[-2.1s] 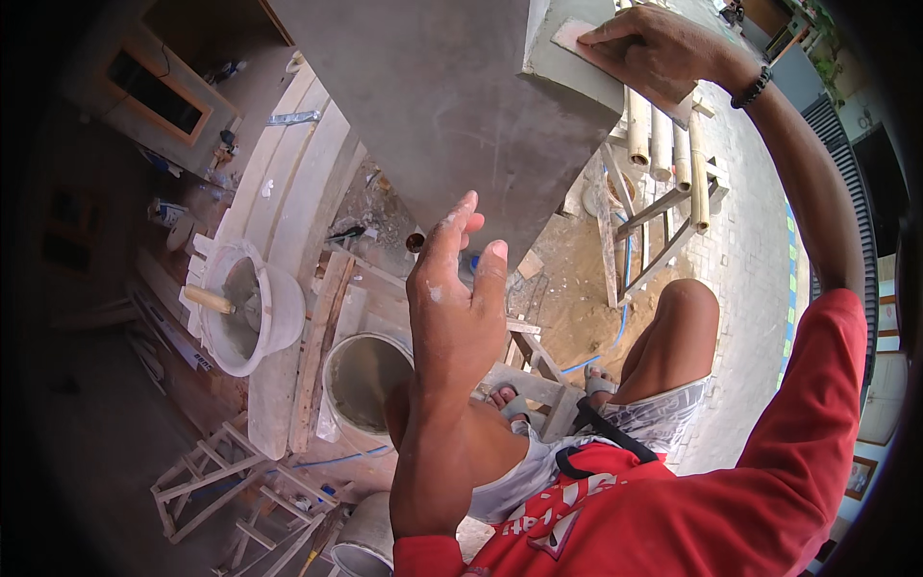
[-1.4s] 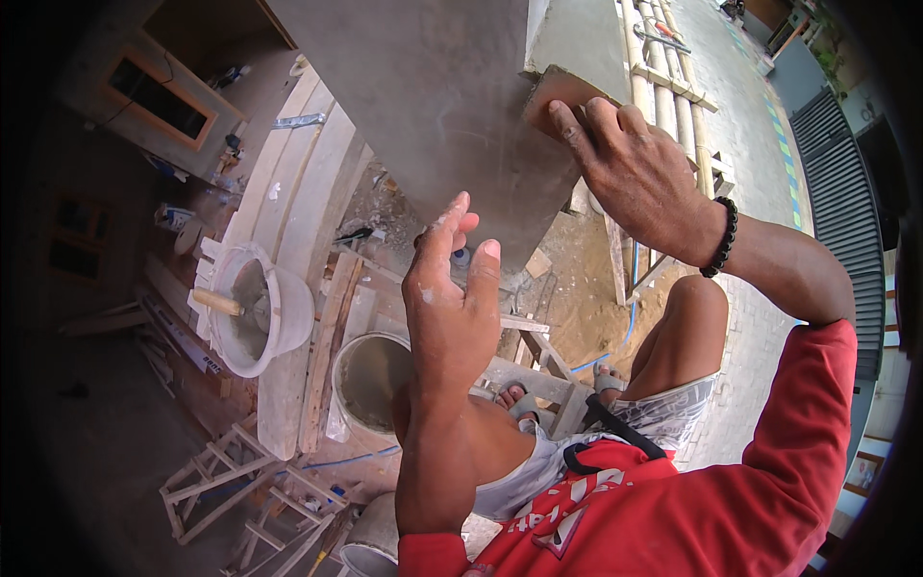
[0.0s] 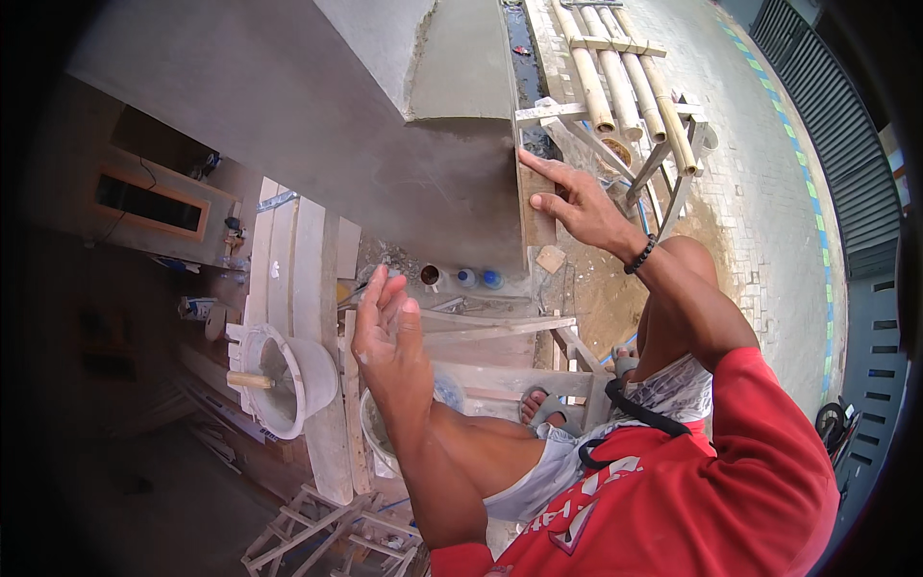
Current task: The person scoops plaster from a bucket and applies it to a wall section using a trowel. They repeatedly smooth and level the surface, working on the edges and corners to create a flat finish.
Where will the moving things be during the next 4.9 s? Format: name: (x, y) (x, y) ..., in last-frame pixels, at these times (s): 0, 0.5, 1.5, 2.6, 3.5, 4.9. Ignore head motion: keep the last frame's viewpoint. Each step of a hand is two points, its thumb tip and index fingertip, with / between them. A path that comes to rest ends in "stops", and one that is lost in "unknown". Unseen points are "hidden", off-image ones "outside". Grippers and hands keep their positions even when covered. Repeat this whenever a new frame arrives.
rectangular plastering trowel with wooden handle: (534, 195) (520, 183) (477, 195) (540, 198) (469, 185) (451, 196)
left hand: (406, 302)/(381, 269) (408, 293)/(382, 259) (424, 291)/(399, 252) (409, 301)/(385, 266) (401, 316)/(376, 282) (399, 321)/(373, 288)
right hand: (535, 195)/(519, 142) (509, 215)/(520, 159) (485, 232)/(468, 183) (536, 217)/(541, 165) (438, 207)/(486, 156) (428, 213)/(455, 159)

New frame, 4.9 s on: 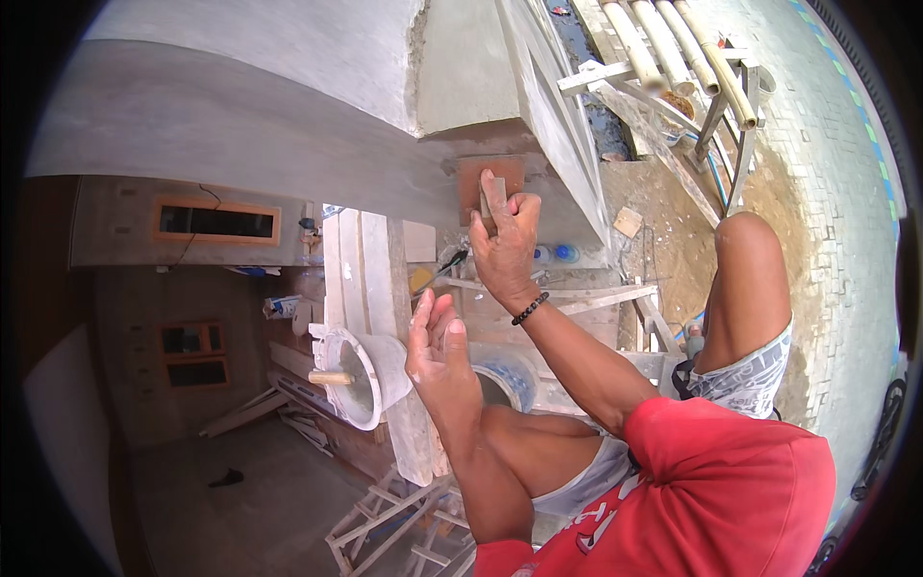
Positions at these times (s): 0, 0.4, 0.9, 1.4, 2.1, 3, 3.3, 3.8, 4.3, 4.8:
rectangular plastering trowel with wooden handle: (489, 192) (481, 235) (532, 116) (553, 121) (567, 179) (550, 181) (538, 144) (563, 166) (550, 43) (518, 5)
left hand: (451, 322)/(425, 291) (452, 312)/(425, 286) (445, 347)/(412, 319) (458, 343)/(424, 313) (431, 338)/(398, 308) (244, 44)/(148, 127) (247, 35)/(153, 121) (266, 37)/(158, 118) (261, 36)/(142, 101) (260, 42)/(137, 97)
right hand: (471, 210)/(482, 156) (480, 266)/(472, 216) (552, 128)/(520, 78) (573, 133)/(538, 83) (579, 176)/(540, 134) (570, 188)/(530, 144) (572, 162)/(537, 116) (569, 164)/(537, 125) (579, 15)/(514, 29) outside/(460, 13)

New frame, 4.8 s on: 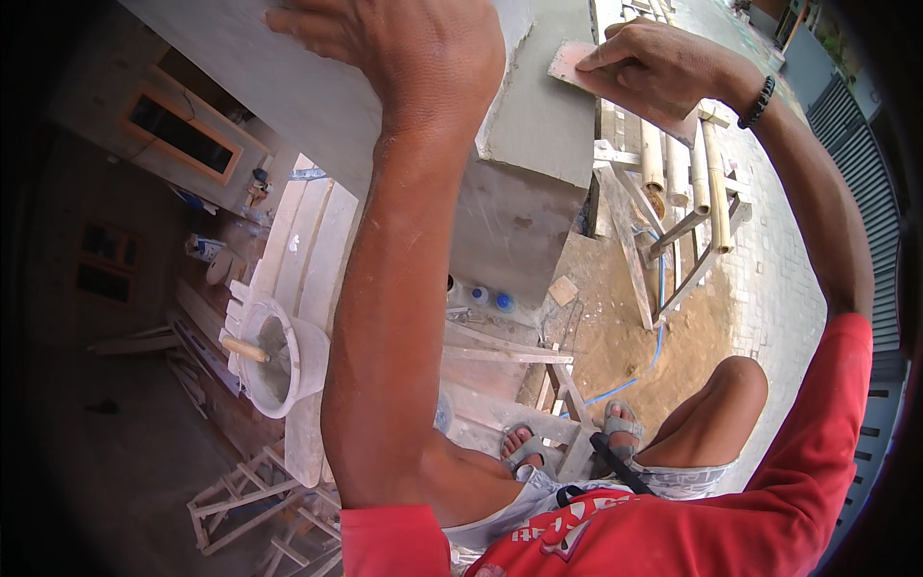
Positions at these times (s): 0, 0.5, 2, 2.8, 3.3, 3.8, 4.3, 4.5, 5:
rectangular plastering trowel with wooden handle: (620, 91) (609, 100) (577, 228) (585, 216) (580, 230) (585, 237) (584, 208) (565, 214) (574, 249)
right hand: (605, 68)/(567, 67) (596, 71)/(562, 77) (585, 242)/(568, 205) (591, 224)/(579, 188) (584, 238)/(568, 203) (586, 244)/(570, 208) (590, 227)/(583, 183) (567, 236)/(559, 195) (577, 258)/(561, 221)

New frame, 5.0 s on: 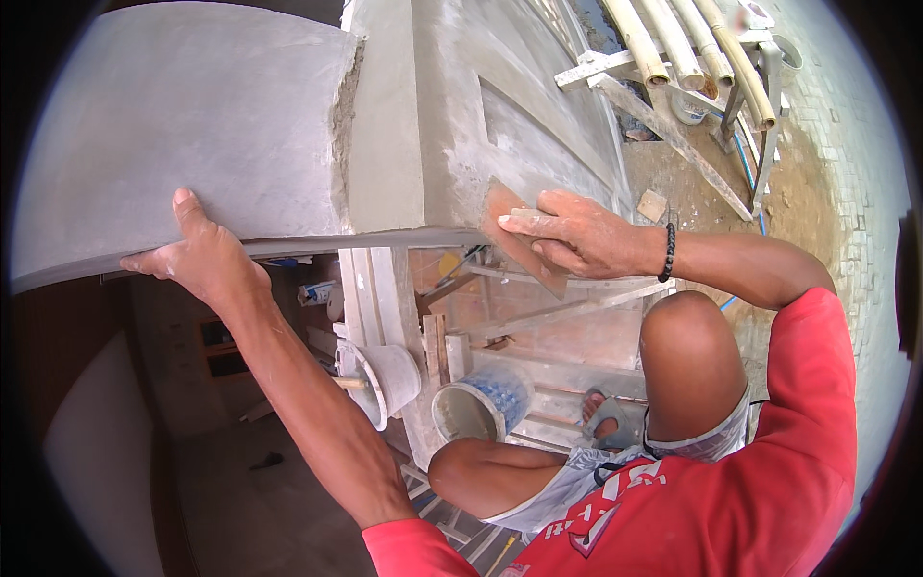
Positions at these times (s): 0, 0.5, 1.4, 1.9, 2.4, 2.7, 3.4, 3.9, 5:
rectangular plastering trowel with wooden handle: (522, 237) (515, 214) (546, 230) (598, 329) (564, 359) (468, 291) (461, 229) (463, 236) (469, 235)
left hand: (185, 190)/(137, 261) (188, 187)/(139, 262) (193, 176)/(131, 253) (527, 316)/(514, 265) (526, 380)/(527, 276) (476, 304)/(437, 276) (486, 226)/(437, 209) (476, 230)/(428, 212) (497, 238)/(458, 221)
right hand: (535, 241)/(491, 217) (535, 215)/(491, 191) (562, 230)/(524, 208) (602, 316)/(551, 259) (561, 341)/(513, 306) (565, 251)/(557, 243) (590, 266)/(581, 259) (596, 258)/(584, 252) (601, 250)/(589, 245)

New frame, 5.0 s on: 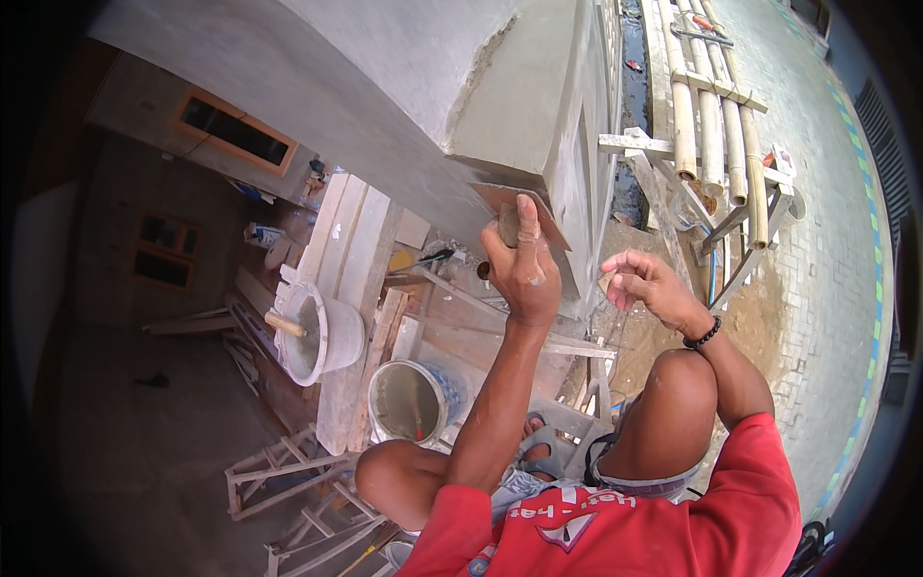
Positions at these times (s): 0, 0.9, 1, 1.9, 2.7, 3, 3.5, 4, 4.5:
rectangular plastering trowel with wooden handle: (516, 216) (528, 210) (530, 218) (506, 213) (543, 284) (576, 328) (607, 165) (675, 175) (582, 148)
left hand: (532, 233)/(522, 197) (541, 232)/(535, 191) (543, 234)/(539, 194) (517, 222)/(507, 181) (527, 305)/(508, 259) (551, 344)/(556, 268) (485, 273)/(463, 248) (467, 275)/(455, 253) (458, 278)/(449, 256)
right hand: (614, 280)/(602, 273) (616, 278)/(606, 272) (617, 279)/(606, 273) (617, 279)/(606, 274) (619, 248)/(605, 245) (619, 332)/(563, 307) (603, 211)/(621, 138) (675, 193)/(678, 135) (621, 142)/(573, 116)

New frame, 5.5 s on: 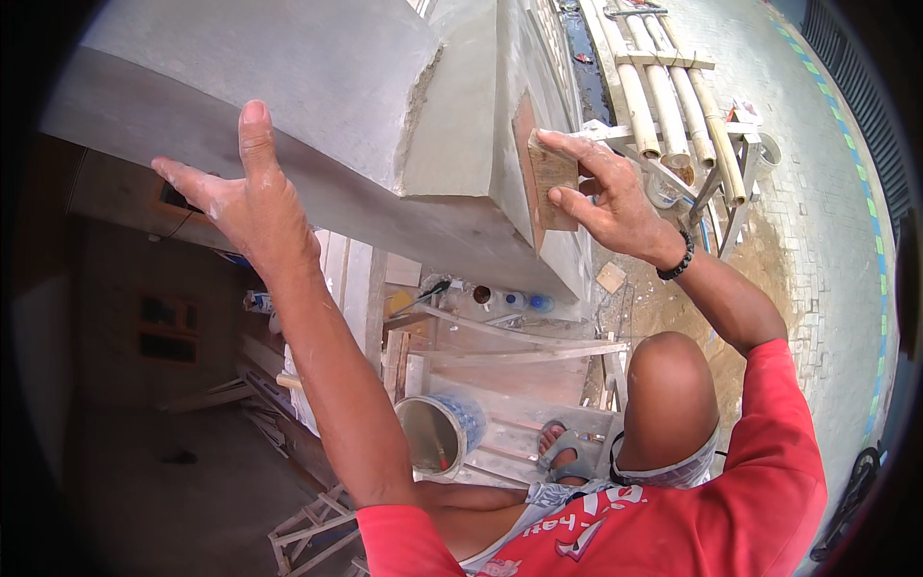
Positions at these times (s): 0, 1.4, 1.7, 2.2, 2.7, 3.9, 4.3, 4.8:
rectangular plastering trowel with wooden handle: (545, 173) (535, 216) (564, 297) (443, 417) hidden (535, 254) (530, 240) (541, 227)
left hand: (260, 102)/(166, 172) (259, 55)/(160, 142) (280, 57)/(178, 130) (287, 279)/(193, 266) (235, 227)/(160, 229) (221, 57)/(110, 123) stops
right hand: (557, 192)/(537, 136) (551, 245)/(518, 188) (588, 303)/(547, 270) (441, 414)/(440, 409) (414, 437)/(412, 432) (547, 263)/(515, 212) (550, 254)/(509, 214) (554, 240)/(515, 199)

